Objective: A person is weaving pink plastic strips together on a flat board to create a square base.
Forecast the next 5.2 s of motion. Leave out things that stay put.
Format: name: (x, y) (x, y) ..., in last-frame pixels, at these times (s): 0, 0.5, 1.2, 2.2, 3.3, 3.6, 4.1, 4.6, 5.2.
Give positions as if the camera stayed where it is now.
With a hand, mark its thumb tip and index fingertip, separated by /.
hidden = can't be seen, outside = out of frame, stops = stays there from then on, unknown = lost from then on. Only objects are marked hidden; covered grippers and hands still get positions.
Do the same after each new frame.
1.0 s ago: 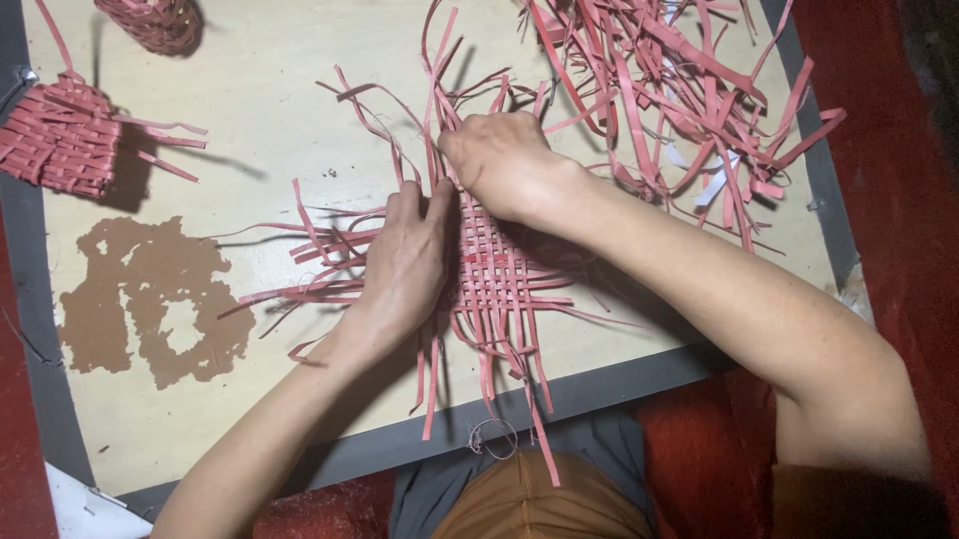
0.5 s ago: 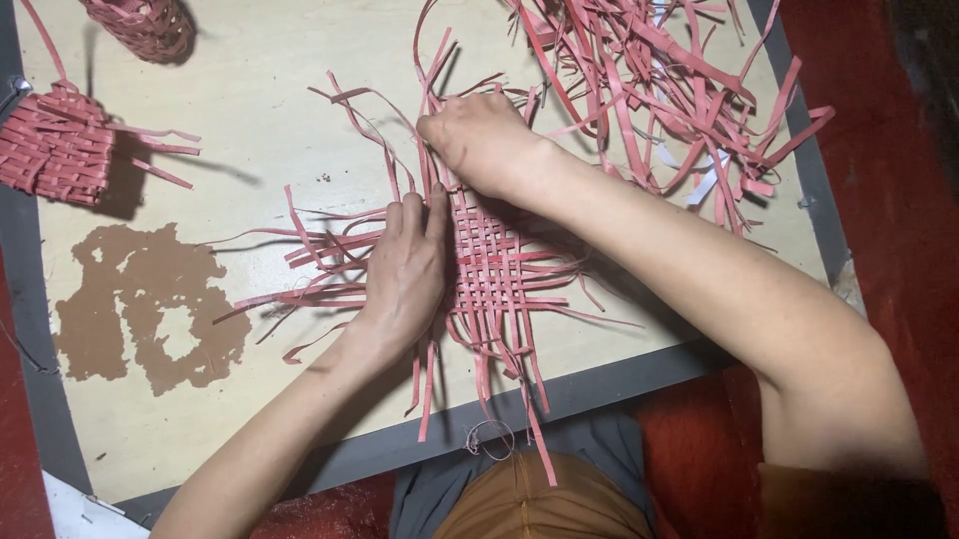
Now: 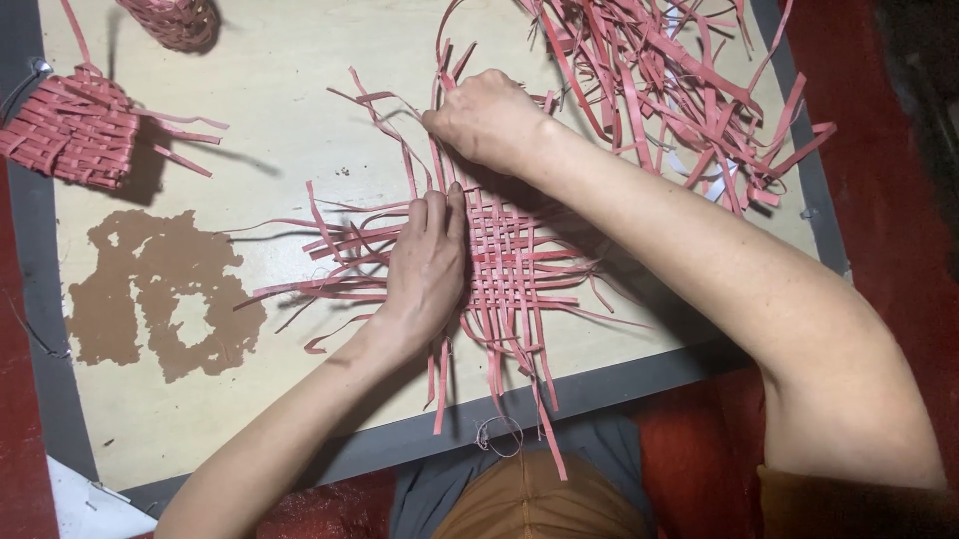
pink woven square base with loose strip ends: (482, 260) (480, 265) (479, 268) (490, 268) (487, 270) (476, 262) (446, 255) (444, 263) (440, 264)
pile of loose pink plastic strips: (659, 82) (659, 82) (659, 82) (659, 82) (667, 90) (672, 80) (663, 84) (684, 84) (692, 82)
left hand: (441, 247)/(454, 184) (441, 248)/(448, 191) (437, 253)/(451, 189) (438, 215)/(464, 175) (466, 188)/(469, 190) (448, 178)/(446, 179) (405, 182)/(410, 168) (400, 195)/(406, 182) (403, 196)/(403, 177)
right hand: (457, 113)/(450, 125) (443, 148)/(443, 142) (441, 137)/(435, 106) (503, 143)/(515, 150) (681, 62)/(676, 12) (645, 106)/(640, 54) (648, 70)/(655, 65) (651, 101)/(677, 17) (666, 142)/(660, 114)

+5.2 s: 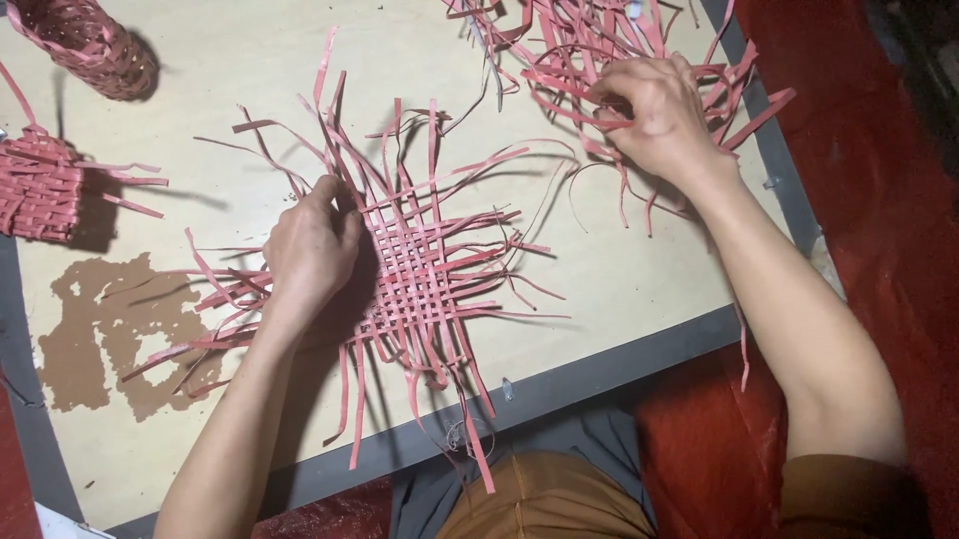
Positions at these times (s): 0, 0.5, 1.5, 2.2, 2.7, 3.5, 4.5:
pile of loose pink plastic strips: (622, 63) (604, 69) (597, 80) stops
left hand: (346, 213)/(345, 194) (341, 211)/(341, 191) (328, 220)/(345, 199) (312, 220)/(345, 187) (313, 219)/(342, 189) (338, 222)/(341, 223) (341, 209)/(343, 205)
right hand: (605, 127)/(594, 100) (612, 156)/(596, 73) (384, 205)/(378, 194) (384, 206)/(377, 197) (381, 203)/(373, 196) (302, 214)/(317, 194) (408, 173)/(416, 172)

